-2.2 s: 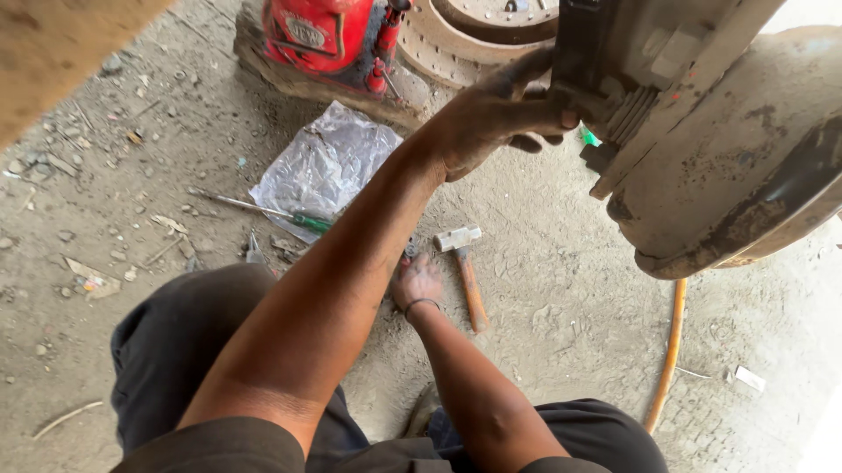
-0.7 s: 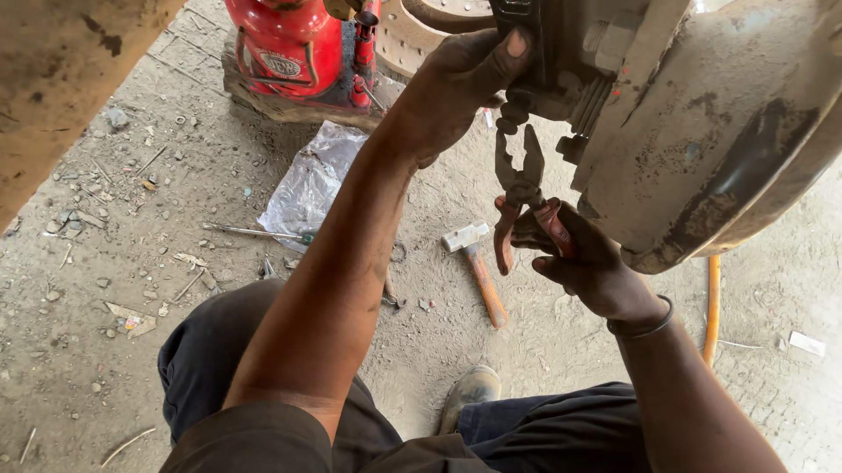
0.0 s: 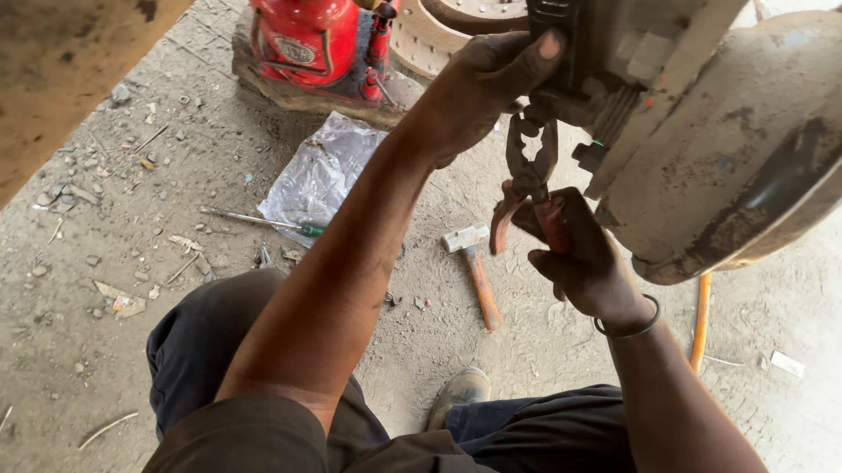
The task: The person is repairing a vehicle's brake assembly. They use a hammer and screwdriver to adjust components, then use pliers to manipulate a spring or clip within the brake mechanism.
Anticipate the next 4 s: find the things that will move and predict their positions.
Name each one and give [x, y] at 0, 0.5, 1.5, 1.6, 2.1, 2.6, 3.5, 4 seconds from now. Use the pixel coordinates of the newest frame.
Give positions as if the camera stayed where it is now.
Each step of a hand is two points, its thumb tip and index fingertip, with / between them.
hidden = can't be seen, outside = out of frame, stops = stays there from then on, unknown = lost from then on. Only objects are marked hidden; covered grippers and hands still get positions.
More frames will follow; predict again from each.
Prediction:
large red-handled combination pliers: [529, 181] [518, 167] [508, 156] [510, 155] [545, 176] [537, 170] [521, 161] [548, 164]
left hand: [549, 48]/[578, 70] [551, 49]/[585, 73] [570, 49]/[578, 101] [568, 51]/[577, 97] [589, 46]/[577, 96] [581, 45]/[593, 87] [587, 50]/[575, 110] [587, 35]/[582, 96]
right hand: [533, 255]/[531, 208] [518, 252]/[504, 164] [463, 201]/[454, 139] [462, 197]/[459, 158] [521, 239]/[508, 175] [504, 211]/[493, 171] [469, 175]/[472, 174] [507, 247]/[491, 191]

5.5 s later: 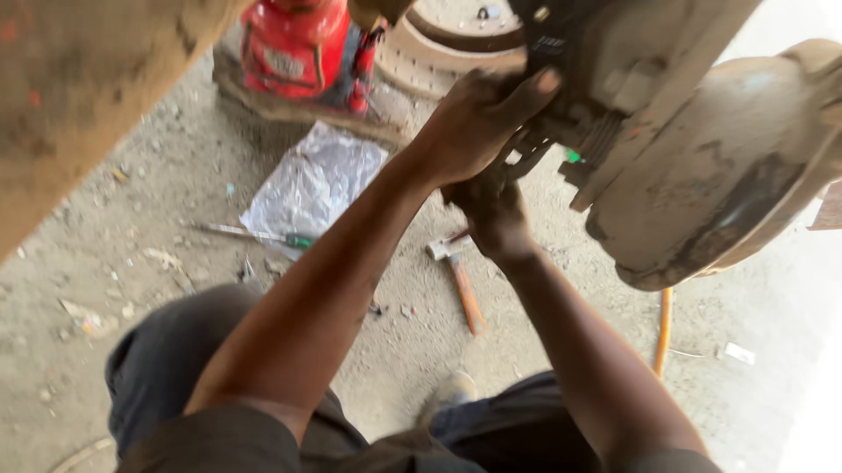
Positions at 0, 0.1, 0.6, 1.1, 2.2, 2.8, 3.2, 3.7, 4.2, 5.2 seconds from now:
large red-handled combination pliers: [496, 177] [504, 193] [472, 182] [459, 177] [464, 175] [466, 177] [491, 188] [492, 188] [490, 189] [470, 172]
left hand: [548, 84]/[553, 116] [550, 75]/[566, 107] [527, 84]/[541, 101] [520, 85]/[540, 104] [522, 84]/[534, 101] [530, 87]/[547, 104] [529, 84]/[535, 125] [520, 84]/[537, 115] [519, 86]/[531, 114] [522, 82]/[523, 116]
right hand: [453, 186]/[451, 171] [473, 206]/[467, 203] [434, 185]/[430, 172] [428, 181]/[423, 179] [426, 172]/[431, 147] [427, 175]/[426, 164] [459, 193]/[455, 200] [472, 204]/[474, 223] [465, 200]/[463, 211] [432, 175]/[431, 161]

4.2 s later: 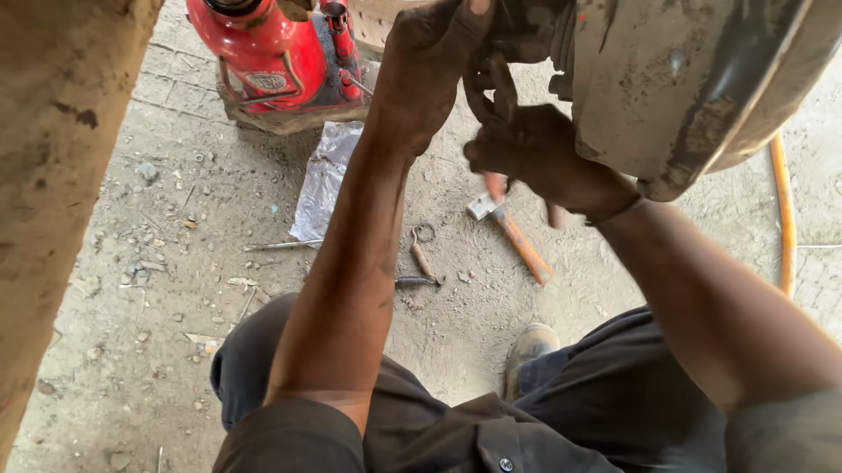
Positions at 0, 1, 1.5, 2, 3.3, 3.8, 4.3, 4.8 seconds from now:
large red-handled combination pliers: [497, 130] [471, 120] [500, 130] [471, 122] [474, 121] stops
silver ring spanner: hidden hidden hidden hidden [404, 178] [414, 117] [440, 41] hidden
left hand: [476, 6]/[508, 32] [483, 0]/[502, 38] [480, 13]/[499, 11] [487, 7]/[504, 14] [407, 164]/[398, 167] [417, 89]/[417, 114] [439, 44]/[440, 35] outside
right hand: [472, 151]/[477, 163] [433, 136]/[428, 122] [472, 149]/[485, 175] [435, 142]/[432, 124] [444, 138]/[446, 152] [451, 139]/[453, 146] [450, 139]/[446, 146] [448, 138]/[446, 150]

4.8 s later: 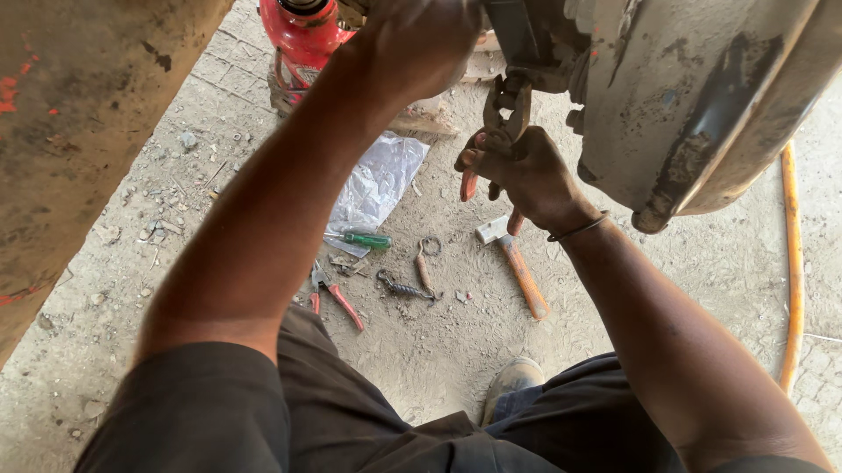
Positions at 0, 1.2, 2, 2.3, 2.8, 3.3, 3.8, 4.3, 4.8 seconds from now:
large red-handled combination pliers: [499, 141] [510, 144] [522, 139] [523, 138] [511, 144] stops
silver ring spanner: hidden [451, 35] [453, 79] [457, 85] [460, 66] [459, 68] [409, 54] [417, 65] [414, 60]
left hand: [457, 19]/[457, 16] [500, 58]/[484, 54] [434, 127]/[441, 113] [449, 116]/[437, 133] [470, 79]/[486, 56] [461, 81]/[478, 73] [466, 48]/[508, 35] [491, 51]/[511, 52] [501, 39]/[487, 74]
right hand: [468, 155]/[465, 167] [479, 160]/[487, 173] [491, 160]/[490, 166] [491, 160]/[490, 164] [482, 157]/[482, 174] [480, 158]/[488, 185] [480, 157]/[483, 182] [481, 157]/[486, 178] [484, 164]/[497, 182]

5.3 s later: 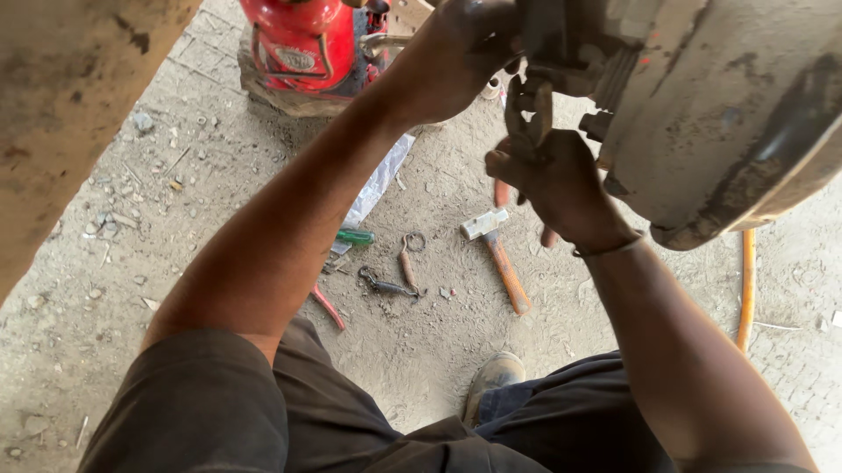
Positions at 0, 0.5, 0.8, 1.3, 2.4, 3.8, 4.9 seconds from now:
large red-handled combination pliers: [525, 147] [510, 127] [500, 133] [496, 135] [501, 143] [505, 139] [509, 139]
silver ring spanner: [408, 42] [400, 29] [394, 21] [385, 7] hidden [415, 24] [404, 54]
left hand: [523, 42]/[528, 43] [534, 55]/[557, 59] [520, 81]/[559, 56] [476, 46]/[503, 38] [499, 65]/[521, 53] [507, 46]/[532, 39] [515, 62]/[535, 46]
right hand: [490, 161]/[492, 168] [464, 132]/[460, 129] [456, 139]/[451, 134] [465, 138]/[469, 144] [476, 149]/[476, 152] stops

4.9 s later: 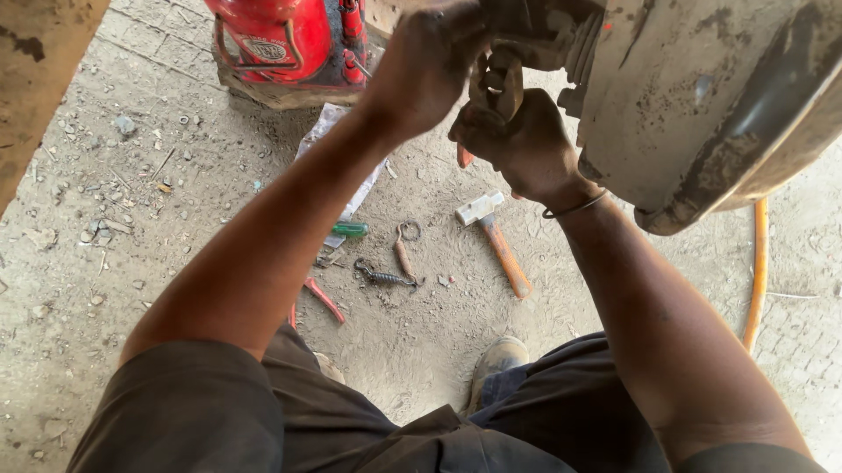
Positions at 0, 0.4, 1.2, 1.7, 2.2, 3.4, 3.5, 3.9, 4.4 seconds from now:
left hand: [491, 35]/[512, 17] [478, 29]/[493, 20] [465, 12]/[479, 18] [505, 53]/[525, 49] [478, 15]/[494, 12] [483, 9]/[478, 1] unknown
right hand: [457, 126]/[459, 131] [466, 131]/[464, 141] [462, 134]/[465, 144] [459, 128]/[468, 145] [461, 131]/[463, 146] [462, 129]/[463, 145] [463, 131]/[464, 149] [460, 134]/[467, 147] [464, 127]/[471, 150]

